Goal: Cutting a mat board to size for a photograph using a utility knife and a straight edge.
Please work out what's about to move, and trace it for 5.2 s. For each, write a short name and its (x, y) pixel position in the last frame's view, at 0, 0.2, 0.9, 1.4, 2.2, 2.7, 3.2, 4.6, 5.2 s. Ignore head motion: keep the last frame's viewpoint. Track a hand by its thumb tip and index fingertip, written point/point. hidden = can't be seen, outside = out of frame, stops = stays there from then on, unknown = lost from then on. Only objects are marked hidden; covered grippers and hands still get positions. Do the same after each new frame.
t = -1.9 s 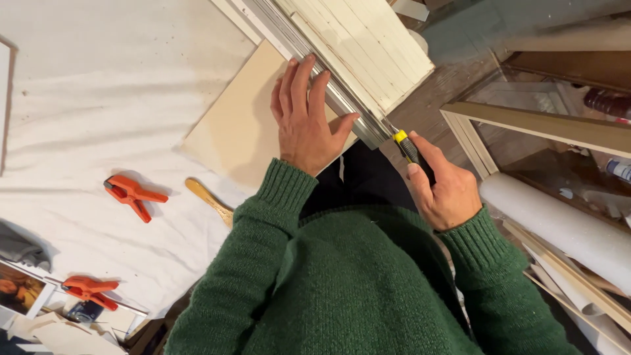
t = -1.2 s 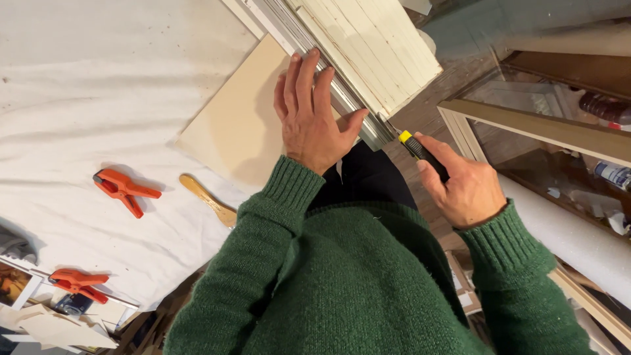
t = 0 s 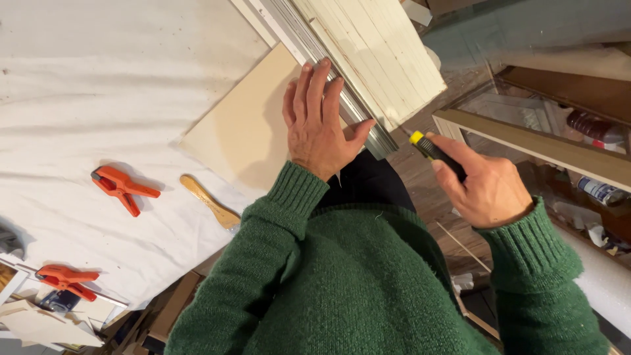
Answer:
yellow and black utility knife: (430, 149) (410, 114) (360, 74) (362, 71) (365, 69) (418, 163) (420, 160) (366, 71) (422, 127)
long aluminium straight edge: (327, 67) (328, 66) (317, 60) (318, 63) (322, 70) (326, 72) (324, 76) (319, 70) (331, 71)
left hand: (371, 121)/(337, 81) (372, 122)/(338, 81) (370, 123)/(336, 75) (371, 123)/(335, 74) (370, 124)/(336, 76) (369, 121)/(335, 79) (368, 120)/(332, 80) (367, 121)/(332, 72) (389, 116)/(325, 49)
right hand: (436, 165)/(435, 134) (419, 132)/(421, 102) (368, 91)/(366, 55) (369, 88)/(367, 54) (375, 88)/(375, 56) (422, 179)/(425, 147) (427, 175)/(427, 146) (380, 85)/(381, 61) (426, 144)/(432, 116)

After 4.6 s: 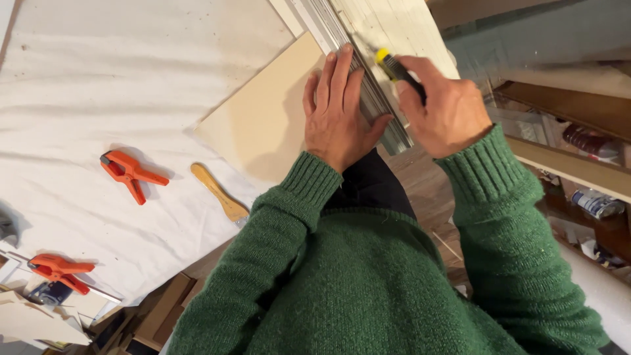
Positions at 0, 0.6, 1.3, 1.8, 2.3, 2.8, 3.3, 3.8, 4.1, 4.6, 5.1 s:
yellow and black utility knife: (394, 69) (442, 130) (402, 46) (394, 39) (433, 94) (520, 138) (424, 45) (397, 31) (417, 57) (485, 130) (408, 26)
long aluminium straight edge: (349, 65) (357, 65) (377, 62) (378, 53) (388, 66) (388, 65) (387, 59) stops
left hand: (387, 121)/(358, 69) (407, 119)/(352, 47) (422, 99)/(368, 28) (423, 117)/(371, 30) (427, 120)/(368, 36) (426, 114)/(366, 36) (422, 107)/(369, 29) (422, 114)/(376, 28) (424, 112)/(374, 27) (425, 109)/(368, 32) (425, 111)/(375, 27)
right hand: (408, 84)/(409, 61) (445, 146)/(452, 120) (413, 68)/(403, 25) (406, 56)/(391, 13) (449, 107)/(432, 74) (508, 151)/(520, 144) (428, 68)/(429, 22) (403, 44)/(391, 5) (426, 70)/(413, 42) (488, 146)/(476, 114) (415, 46)/(405, 3)

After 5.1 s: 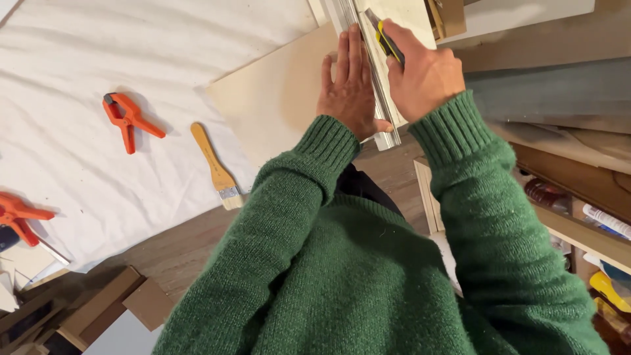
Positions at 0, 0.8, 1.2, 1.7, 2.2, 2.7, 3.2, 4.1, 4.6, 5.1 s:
yellow and black utility knife: (386, 42) (403, 109) (429, 162) (385, 41) (378, 40) (407, 125) (428, 164) (380, 39) (420, 159) (401, 66)
right hand: (389, 62)/(388, 21) (408, 121)/(400, 94) (433, 173)/(425, 144) (388, 61)/(385, 20) (384, 60)/(380, 24) (413, 141)/(406, 111) (431, 179)/(423, 152) (383, 57)/(380, 22) (424, 162)/(416, 138) (402, 82)/(401, 47)

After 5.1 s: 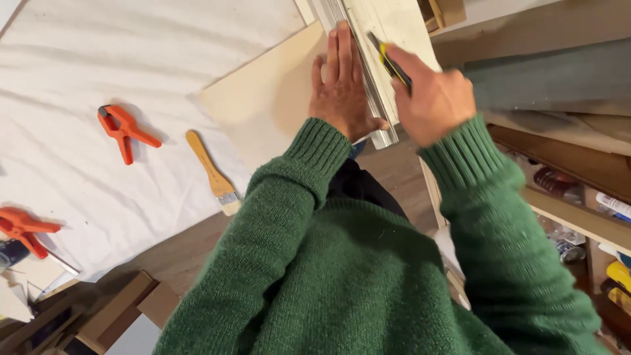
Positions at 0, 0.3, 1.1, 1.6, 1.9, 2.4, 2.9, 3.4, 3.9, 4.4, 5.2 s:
yellow and black utility knife: (392, 65) (373, 39) (398, 114) (409, 143) (408, 144) (419, 103) (373, 39) (405, 138) (425, 140) (382, 136) (415, 107)
long aluminium straight edge: (359, 69) (358, 69) (360, 71) (360, 70) (360, 70) (360, 67) (360, 68) (362, 71) (355, 72) (324, 74) (140, 15)
cream mat board: (289, 93) (289, 93) (289, 93) (289, 93) (289, 93) (289, 93) (289, 93) (289, 93) (289, 93) (289, 93) (300, 110)
left hand: (386, 129)/(347, 36) (385, 128)/(351, 38) (387, 131)/(347, 37) (390, 125)/(347, 36) (386, 126)/(346, 36) (387, 132)/(347, 40) (386, 129)/(355, 38) (389, 129)/(350, 39) (384, 125)/(343, 37) (340, 94)/(306, 59) (206, 109)/(189, 89)
right hand: (394, 82)/(391, 45) (377, 54)/(373, 14) (404, 129)/(397, 99) (415, 158)/(408, 127) (419, 158)/(409, 131) (416, 125)/(414, 89) (376, 55)/(372, 18) (412, 149)/(404, 120) (403, 156)/(413, 149) (360, 166)/(374, 148) (387, 126)/(399, 126)

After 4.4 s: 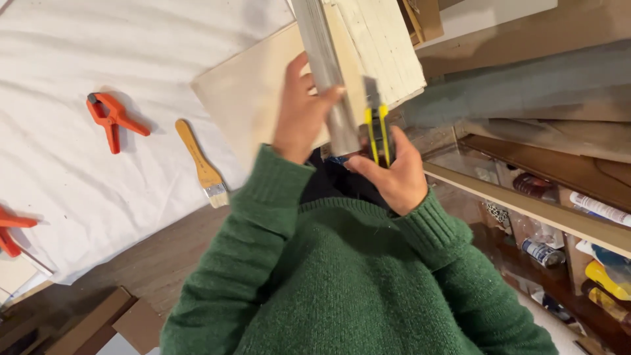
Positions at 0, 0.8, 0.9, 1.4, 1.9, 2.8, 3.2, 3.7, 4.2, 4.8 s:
yellow and black utility knife: (378, 128) (407, 105) (406, 93) (397, 68) (405, 62) (446, 34) (437, 31) (435, 29) (431, 34) (434, 37)
long aluminium straight edge: (324, 67) outside stops
cream mat board: (271, 91) (296, 106) (294, 108) (298, 105) (298, 106) (332, 70) (332, 68) (334, 63) (337, 59) (346, 53)
left hand: (339, 88)/(305, 55) (204, 100)/(189, 79) (247, 128)/(241, 105) (282, 153)/(279, 121) (282, 155)/(276, 125) (308, 130)/(305, 93) (306, 129)/(304, 92) (307, 127)/(304, 90) (325, 117)/(315, 81) (392, 118)/(406, 43)
right hand: (357, 157)/(370, 140) (380, 122)/(392, 122) (381, 111)/(392, 110) (379, 89)/(392, 89) (379, 88)/(391, 84) (419, 59)/(433, 52) (412, 59)/(426, 50) (410, 56)/(425, 47) (406, 60)/(421, 51) (409, 60)/(421, 53)

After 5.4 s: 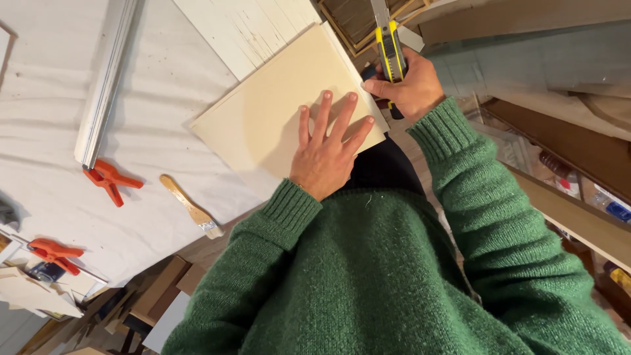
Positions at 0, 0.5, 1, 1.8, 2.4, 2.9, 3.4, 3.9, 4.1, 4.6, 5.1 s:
yellow and black utility knife: (390, 54) (401, 52) (412, 58) (485, 87) (462, 111) (432, 150) (417, 159) (412, 145) stops
long aluminium straight edge: (106, 79) (106, 79) (106, 79) (85, 27) (379, 67) (249, 68) (326, 71) (329, 77) stops
left hand: (352, 150)/(370, 119) (352, 154)/(372, 118) (357, 159)/(366, 112) (101, 100)/(94, 86) (329, 152)/(314, 115) (309, 124)/(299, 97) (334, 98)/(307, 78) (348, 85)/(318, 53) (350, 86)/(319, 49) stops
right hand: (368, 85)/(381, 68) (382, 69)/(388, 65) (392, 73)/(399, 69) (450, 102)/(460, 102) (416, 131)/(424, 123) (403, 165)/(400, 146) (396, 177)/(398, 159) (389, 163)/(394, 149) (391, 161)/(396, 148) stops

